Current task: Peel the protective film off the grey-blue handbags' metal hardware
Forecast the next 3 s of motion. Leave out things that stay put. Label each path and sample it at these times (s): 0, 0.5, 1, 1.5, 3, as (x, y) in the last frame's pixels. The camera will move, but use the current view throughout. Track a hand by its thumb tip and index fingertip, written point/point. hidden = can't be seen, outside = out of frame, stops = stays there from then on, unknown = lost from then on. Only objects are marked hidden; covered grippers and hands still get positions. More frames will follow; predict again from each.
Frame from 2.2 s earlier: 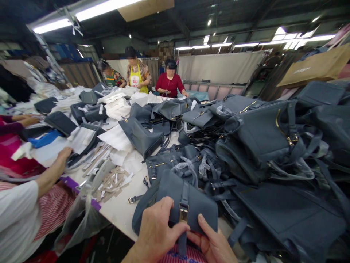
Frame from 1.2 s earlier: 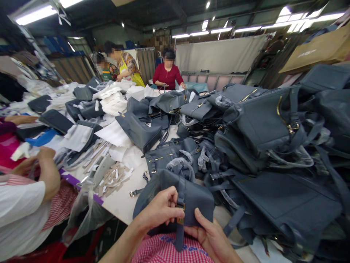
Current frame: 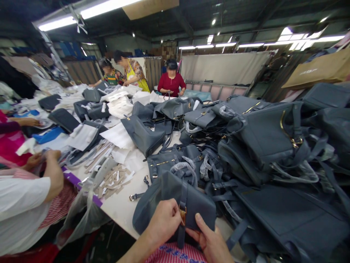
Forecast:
grey-blue handbag with gold clasp: (175, 203) (174, 198) (175, 209) (172, 210) (156, 213)
left hand: (176, 214)/(178, 218) (178, 223)/(180, 228) (107, 231)/(113, 236) (167, 203)/(177, 189) (197, 221)/(195, 231)
right hand: (195, 212)/(192, 207) (193, 203)/(192, 199) (199, 205)/(196, 198) (194, 229)/(185, 235) (197, 220)/(202, 224)

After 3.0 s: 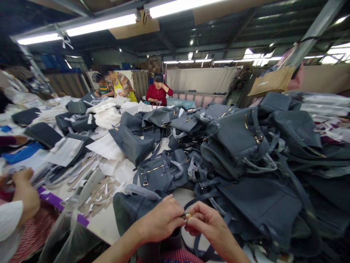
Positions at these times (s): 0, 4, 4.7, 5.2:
grey-blue handbag with gold clasp: (147, 219) (159, 209) (166, 208) (167, 207)
left hand: (186, 220)/(184, 231) (150, 179)/(155, 189) (159, 196)/(166, 195) (161, 183)/(164, 184)

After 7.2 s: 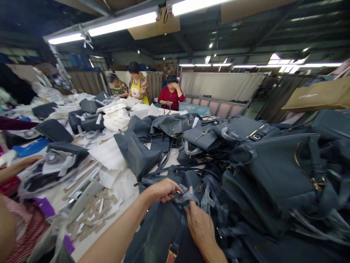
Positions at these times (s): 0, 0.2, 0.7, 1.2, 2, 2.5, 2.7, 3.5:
grey-blue handbag with gold clasp: (167, 234) (166, 236) (177, 246) outside outside outside stops
left hand: (178, 193)/(185, 194) (176, 193)/(184, 193) (192, 214)/(196, 205) outside/(191, 256) outside outside outside outside
right hand: (189, 206)/(187, 195) (186, 204)/(183, 206) (191, 219)/(194, 232) outside outside/(195, 251) outside outside outside

